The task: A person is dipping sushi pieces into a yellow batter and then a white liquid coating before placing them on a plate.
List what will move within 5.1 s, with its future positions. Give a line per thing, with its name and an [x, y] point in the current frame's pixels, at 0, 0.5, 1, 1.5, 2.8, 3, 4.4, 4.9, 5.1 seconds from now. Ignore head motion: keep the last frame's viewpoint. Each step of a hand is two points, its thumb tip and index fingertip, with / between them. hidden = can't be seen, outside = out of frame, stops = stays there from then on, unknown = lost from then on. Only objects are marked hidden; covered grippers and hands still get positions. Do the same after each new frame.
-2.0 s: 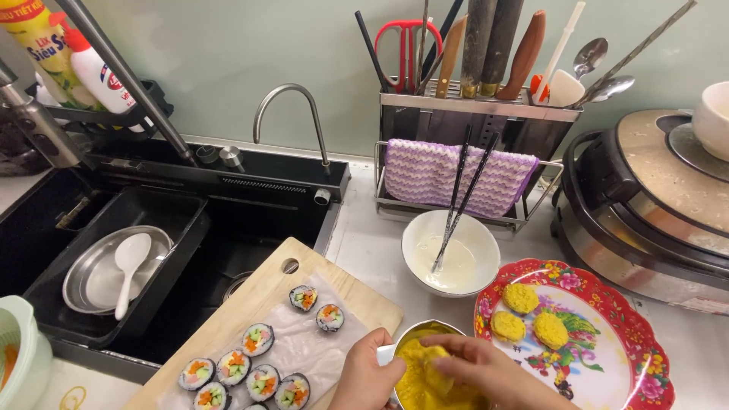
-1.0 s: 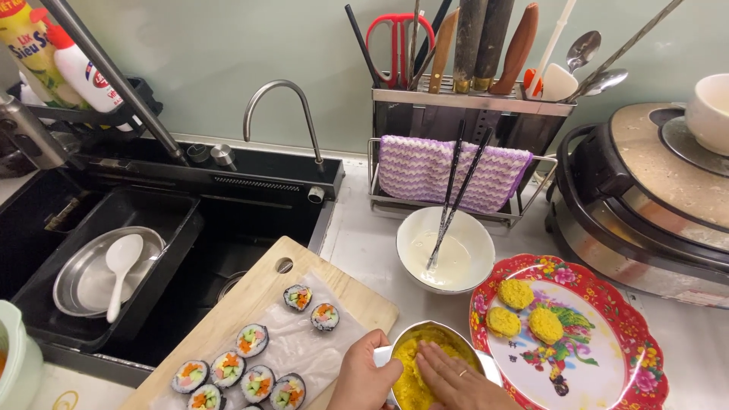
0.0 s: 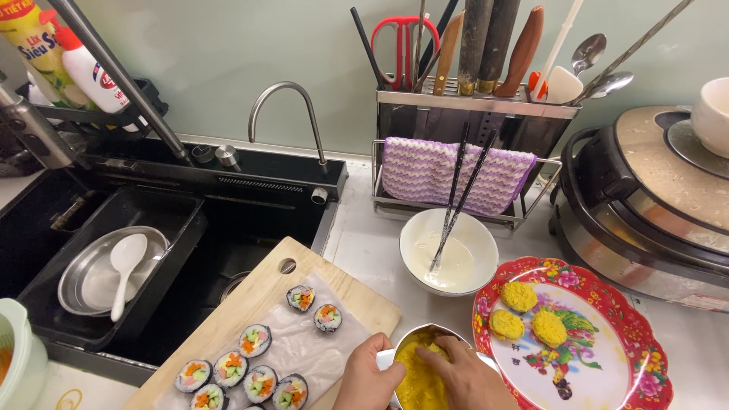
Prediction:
pair of black chopsticks: [457, 199] [457, 199] [457, 199] [457, 199] [457, 199] [457, 199] [483, 223] [560, 256] [523, 293]
crumb-coated sushi piece: [434, 359] [425, 373] [429, 372] [432, 369] [550, 296] stops
sushi roll slice: [254, 339] [254, 339] [254, 339] [254, 339] [254, 339] [254, 339] [388, 249] [446, 258] [444, 258]
left hand: [398, 366]/[392, 364] [396, 366]/[388, 365] [400, 370]/[393, 368] [396, 372]/[388, 371] [395, 377]/[375, 373] [376, 378]/[360, 354] [397, 262]/[397, 230] [434, 256]/[424, 232] [383, 289]/[380, 274]
right hand: [429, 402]/[419, 350] [433, 368]/[416, 342] [434, 395]/[423, 351] [436, 371]/[414, 345] [542, 296]/[539, 270] [552, 293]/[544, 273] [465, 206]/[468, 228] [523, 269]/[507, 266] [490, 303]/[479, 292]

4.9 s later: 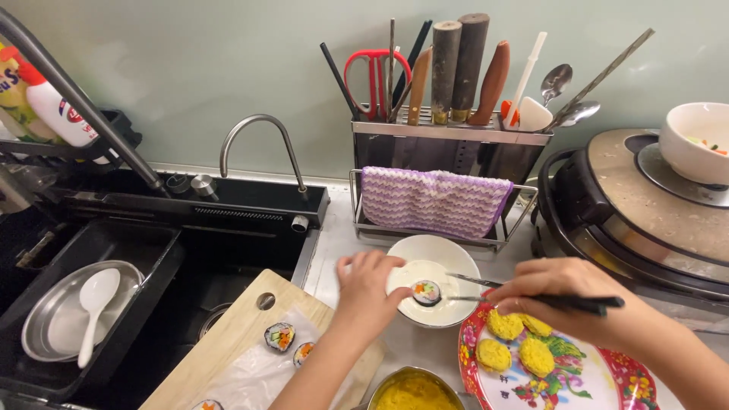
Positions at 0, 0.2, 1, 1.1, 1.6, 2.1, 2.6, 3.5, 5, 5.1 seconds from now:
pair of black chopsticks: [535, 296] [501, 336] [548, 286] [541, 300] [513, 330] [509, 289] [499, 296] [496, 348] [508, 293] [520, 290]
sushi roll slice: [426, 292] [424, 292] [428, 291] [426, 292] [420, 295] [421, 295] [421, 293] [419, 280] [410, 273] [421, 272]
left hand: [414, 290]/[403, 265] [362, 328]/[358, 312] [347, 388]/[340, 368] [349, 389]/[342, 369] [345, 389]/[339, 372] [346, 393]/[340, 375] [349, 393]/[345, 376] [354, 397]/[350, 380] [360, 400]/[356, 385] [360, 401]/[355, 385]
right hand: [501, 307]/[486, 303] [468, 347]/[458, 333] [522, 282]/[515, 288] [508, 308]/[498, 295] [483, 341]/[476, 334] [497, 271]/[489, 297] [468, 289]/[472, 300] [471, 362]/[461, 340] [501, 288]/[486, 289] [519, 278]/[499, 285]

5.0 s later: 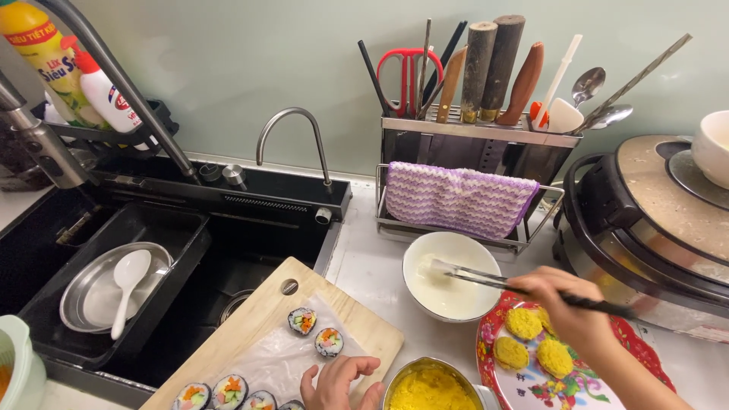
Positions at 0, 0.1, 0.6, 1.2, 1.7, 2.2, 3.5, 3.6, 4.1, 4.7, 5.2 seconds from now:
small steel pot of yellow crumbs: [433, 395] [433, 395] [433, 395] [433, 395] [432, 393] [441, 389] [415, 365] [418, 364] [415, 355] [435, 371] [430, 362]
pair of black chopsticks: [533, 290] [545, 288] [520, 291] [582, 285] [592, 292] [538, 303] [593, 315] [575, 359] [551, 395] [479, 220] [463, 222]
sushi roll slice: [433, 268] [444, 267] [437, 277] [461, 238] [460, 243] [436, 277] [447, 285] [423, 326] [418, 368] [439, 375] [439, 375]
left hand: [382, 383]/[378, 370] [382, 385]/[377, 370] [387, 387]/[383, 371] [385, 391]/[381, 370] [405, 401]/[378, 387] [402, 400]/[384, 396] [371, 366]/[353, 365] [372, 364]/[353, 364] [369, 354]/[353, 351] [383, 365]/[365, 361] [383, 354]/[364, 351]
right hand: [527, 284]/[512, 285] [546, 275]/[525, 282] [501, 282]/[492, 288] [601, 261]/[559, 270] [598, 266]/[553, 274] [557, 278]/[523, 289] [600, 288]/[559, 305] [553, 344]/[528, 362] outside/[547, 402] [464, 189]/[469, 227] [471, 239]/[495, 253]

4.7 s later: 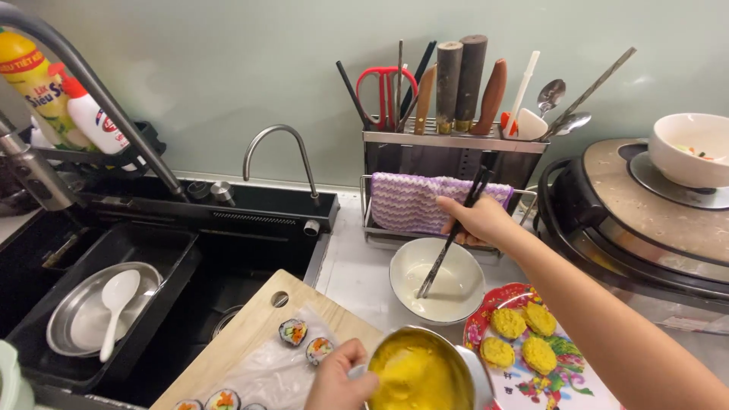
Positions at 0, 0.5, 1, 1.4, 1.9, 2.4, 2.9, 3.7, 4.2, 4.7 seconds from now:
small steel pot of yellow crumbs: [419, 376] [413, 367] [418, 380] [424, 376] [424, 381] [427, 382] [431, 387] [429, 384] [429, 391] [433, 396]
pair of black chopsticks: [456, 228] [440, 229] stops
sushi roll slice: [401, 374] [401, 374] [401, 374] [423, 377] [428, 394] [410, 380] [416, 375] [416, 382] [416, 386] [419, 377]
left hand: [369, 373]/[351, 370] [369, 362]/[350, 360] [376, 368]/[359, 362] [384, 366]/[365, 365] [384, 370]/[362, 370] [384, 372]/[364, 373] [389, 377]/[371, 378] [384, 376]/[366, 376] [388, 380]/[369, 380] [387, 388]/[372, 386]
right hand: [441, 199]/[447, 234] [449, 246]/[473, 259] [426, 360]/[411, 349] [432, 403]/[404, 346] outside/[423, 383] outside/[408, 351] [422, 397]/[407, 347] outside/[400, 364] outside/[405, 360] [420, 394]/[414, 359]

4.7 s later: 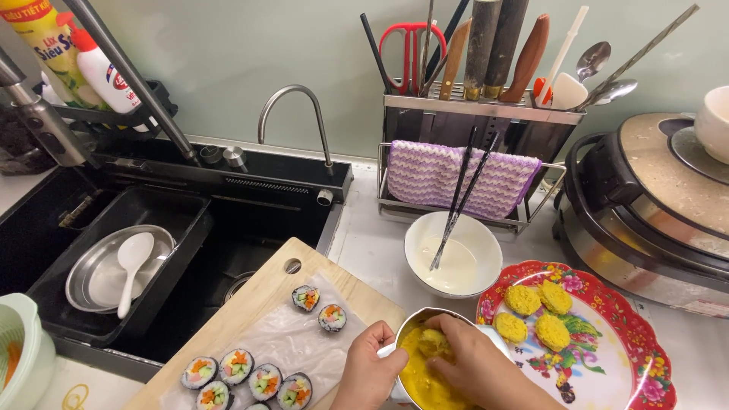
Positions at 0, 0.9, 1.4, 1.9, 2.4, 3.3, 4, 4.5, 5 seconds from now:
sushi roll slice: [433, 345] [430, 361] [424, 369] [428, 368] [425, 366] [415, 355] [419, 359] [425, 359] [432, 359]
right hand: [432, 362]/[427, 328] [436, 380]/[420, 330] [444, 352]/[433, 342] [427, 388]/[413, 348] [431, 392]/[414, 343] [403, 374]/[409, 336] [420, 377]/[412, 346] [433, 385]/[416, 337] [449, 380]/[422, 326]

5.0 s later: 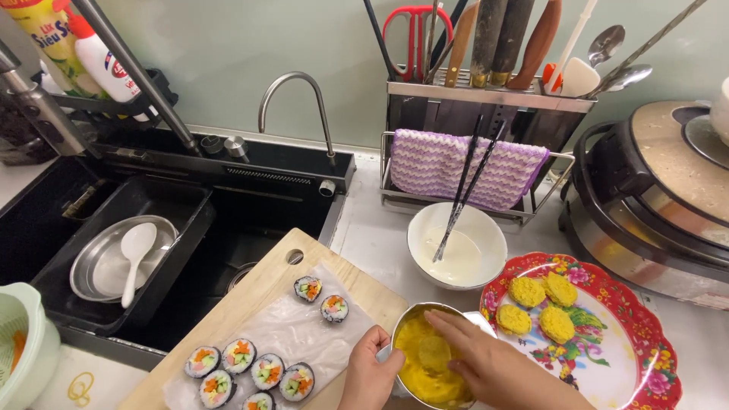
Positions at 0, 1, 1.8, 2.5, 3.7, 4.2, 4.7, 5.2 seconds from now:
sushi roll slice: [434, 352] [440, 348] [441, 336] [450, 343] [594, 322] stops
left hand: [397, 355]/[382, 355] [454, 376]/[425, 312] [465, 366]/[421, 305] [475, 368]/[439, 301] [429, 356]/[417, 318] [309, 334]/[313, 313] outside/[309, 368] [342, 393]/[329, 356]
right hand: [451, 373]/[424, 319] [443, 336]/[417, 323] [460, 316]/[420, 309] [459, 324]/[428, 318] [595, 309]/[581, 293] [455, 347]/[433, 344] [427, 357]/[442, 354] [446, 349]/[433, 346]

